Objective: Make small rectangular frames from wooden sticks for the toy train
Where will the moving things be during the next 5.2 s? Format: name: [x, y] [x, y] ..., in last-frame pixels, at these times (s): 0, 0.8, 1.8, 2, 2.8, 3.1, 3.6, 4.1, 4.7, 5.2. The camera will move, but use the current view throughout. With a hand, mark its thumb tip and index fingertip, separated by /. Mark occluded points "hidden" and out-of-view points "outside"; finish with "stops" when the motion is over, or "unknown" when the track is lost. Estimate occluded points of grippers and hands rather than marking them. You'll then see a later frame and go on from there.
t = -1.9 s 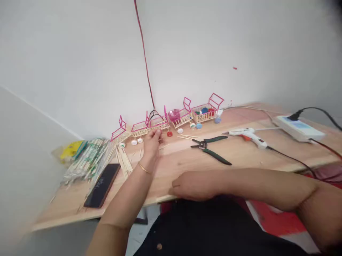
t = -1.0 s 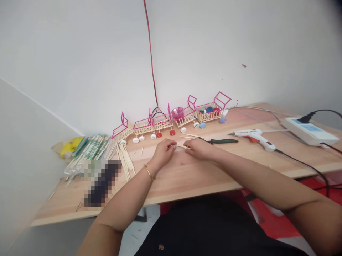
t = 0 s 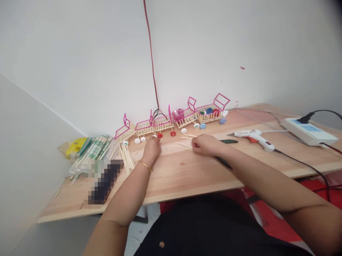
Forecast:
short wooden stick: hidden [167, 143] [171, 147] [171, 148] [169, 159] [168, 161] [165, 157] [168, 148] [170, 145] [172, 146]
long wooden stick: [184, 148] [184, 157] [184, 157] [182, 157] [181, 166] [182, 165] [182, 163] [185, 163] stops
left hand: [159, 141]/[162, 142] [165, 150]/[164, 152] [169, 153]/[166, 158] [170, 153]/[166, 158] [168, 158]/[166, 163] [164, 160]/[169, 161] [166, 156]/[165, 157] [169, 148]/[168, 147] [172, 143]/[169, 143] [176, 146]/[171, 144]
right hand: [196, 149]/[195, 150] [207, 148]/[206, 150] [191, 150]/[191, 151] [188, 156]/[188, 157] [189, 164]/[189, 166] [189, 164]/[189, 166] [189, 163]/[189, 165] [198, 136]/[199, 139] stops

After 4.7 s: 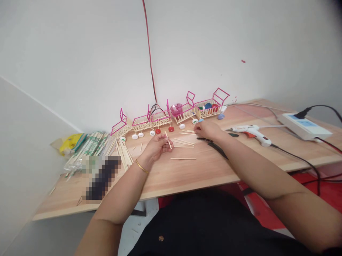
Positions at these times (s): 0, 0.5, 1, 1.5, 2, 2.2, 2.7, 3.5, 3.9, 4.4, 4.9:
short wooden stick: [168, 141] [170, 142] [171, 139] [172, 139] [176, 140] [176, 139] [178, 144] [179, 145] [179, 145] [178, 146] [176, 143]
short wooden stick: [191, 131] [191, 131] [187, 129] [181, 139] [178, 140] [177, 138] [180, 144] [180, 145] [180, 145] [179, 146] [178, 143]
left hand: [170, 138]/[167, 139] [174, 141]/[169, 139] [173, 140]/[172, 139] [176, 139]/[174, 139] [180, 142]/[180, 144] [178, 143]/[179, 145] [180, 150]/[180, 148] [181, 153]/[180, 143] [180, 152]/[180, 145] [179, 153]/[180, 148] [175, 142]/[175, 141]
right hand: [196, 131]/[196, 132] [198, 131]/[197, 133] [187, 130]/[185, 130] [180, 139]/[178, 135] [178, 138]/[178, 138] [177, 141]/[177, 139] [180, 149]/[181, 150] [179, 150]/[181, 152] [181, 151]/[183, 153] [179, 144]/[179, 148] [178, 144]/[178, 146]

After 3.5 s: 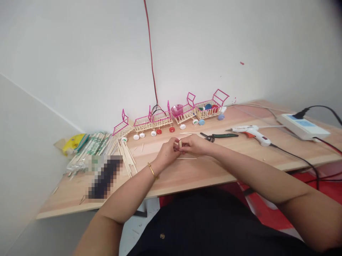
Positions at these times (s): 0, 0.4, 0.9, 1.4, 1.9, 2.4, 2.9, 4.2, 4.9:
green-handled cutting pliers: [215, 138] [215, 138] [215, 138] [215, 138] [215, 138] [215, 138] [215, 138] [215, 145] [220, 140]
short wooden stick: [180, 144] [180, 145] [179, 145] [177, 143] [180, 147] [177, 147] [176, 147] [174, 141] [174, 141]
short wooden stick: [181, 144] [181, 145] [180, 145] [179, 143] [182, 147] [179, 148] [177, 148] [175, 141] [175, 140]
left hand: [182, 152]/[180, 143] [181, 152]/[181, 145] [179, 152]/[181, 148] [176, 142]/[176, 141] [183, 143]/[184, 144] [184, 146]/[181, 147] [181, 146]/[179, 146] [176, 140]/[175, 140] [177, 140]/[176, 141]
right hand: [180, 150]/[182, 152] [182, 150]/[184, 153] [180, 143]/[180, 147] [179, 144]/[179, 146] [181, 139]/[181, 142] [178, 138]/[180, 143] [179, 137]/[180, 142] [216, 151]/[213, 133] [226, 150]/[220, 135]

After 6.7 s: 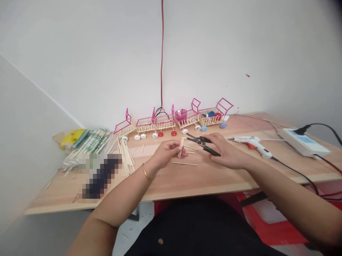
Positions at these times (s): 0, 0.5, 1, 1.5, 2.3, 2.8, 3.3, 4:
green-handled cutting pliers: [203, 144] [218, 155] [222, 151] [222, 151] [222, 151] [222, 151] [222, 151] [220, 156]
left hand: [185, 148]/[182, 149] [187, 150]/[186, 153] [183, 149]/[184, 146] [186, 149]/[185, 152] [186, 157]/[187, 160] [186, 158]/[188, 159] [187, 150]/[191, 154] [189, 151]/[187, 153]
right hand: [211, 156]/[201, 138] [212, 150]/[210, 139] [188, 150]/[191, 156] [186, 151]/[183, 152] [184, 153]/[186, 154] [184, 153]/[186, 154] [186, 148]/[188, 150] [219, 164]/[215, 142]

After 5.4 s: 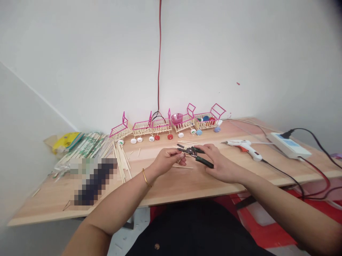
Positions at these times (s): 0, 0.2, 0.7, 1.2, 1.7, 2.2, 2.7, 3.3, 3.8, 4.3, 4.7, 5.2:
green-handled cutting pliers: [195, 154] [195, 155] [194, 156] [192, 155] [188, 153] [189, 152] [189, 152] [190, 154] [191, 152] [191, 153] [192, 154] [193, 154]
short wooden stick: [181, 156] [181, 156] hidden hidden hidden hidden hidden [175, 151] [170, 144] [175, 149] stops
left hand: [186, 156]/[186, 159] [186, 156]/[185, 161] [184, 152]/[183, 159] [186, 155]/[185, 162] [181, 152]/[181, 157] [182, 151]/[181, 155] [179, 150]/[179, 155] [183, 152]/[181, 155] [180, 149]/[175, 147] [184, 154]/[182, 154] [185, 155]/[183, 156] [185, 156]/[183, 157]
right hand: [207, 167]/[194, 147] [206, 169]/[192, 149] [201, 167]/[192, 152] [198, 164]/[189, 150] [192, 162]/[186, 148] [192, 160]/[186, 149] [192, 160]/[186, 148] [193, 163]/[185, 152] [194, 160]/[187, 148] [195, 162]/[188, 148] stops

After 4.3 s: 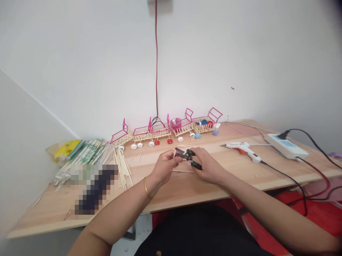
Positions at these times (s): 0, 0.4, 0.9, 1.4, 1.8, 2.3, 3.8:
green-handled cutting pliers: [190, 157] [191, 158] [192, 158] [191, 157] [200, 143] [207, 157] [212, 158]
short wooden stick: [174, 154] [175, 154] [175, 154] [175, 154] [178, 152] [171, 149] [182, 159]
short wooden stick: hidden hidden hidden hidden [181, 162] [173, 154] [184, 160]
left hand: [183, 158]/[181, 158] [184, 159]/[182, 160] [184, 160]/[183, 161] [184, 158]/[182, 159] [185, 157]/[186, 156] [175, 149]/[180, 149] [185, 162]/[186, 163]
right hand: [194, 166]/[187, 152] [196, 165]/[188, 150] [196, 166]/[188, 151] [196, 164]/[192, 159] [193, 153]/[191, 148] [205, 162]/[211, 153] [184, 165]/[187, 171]

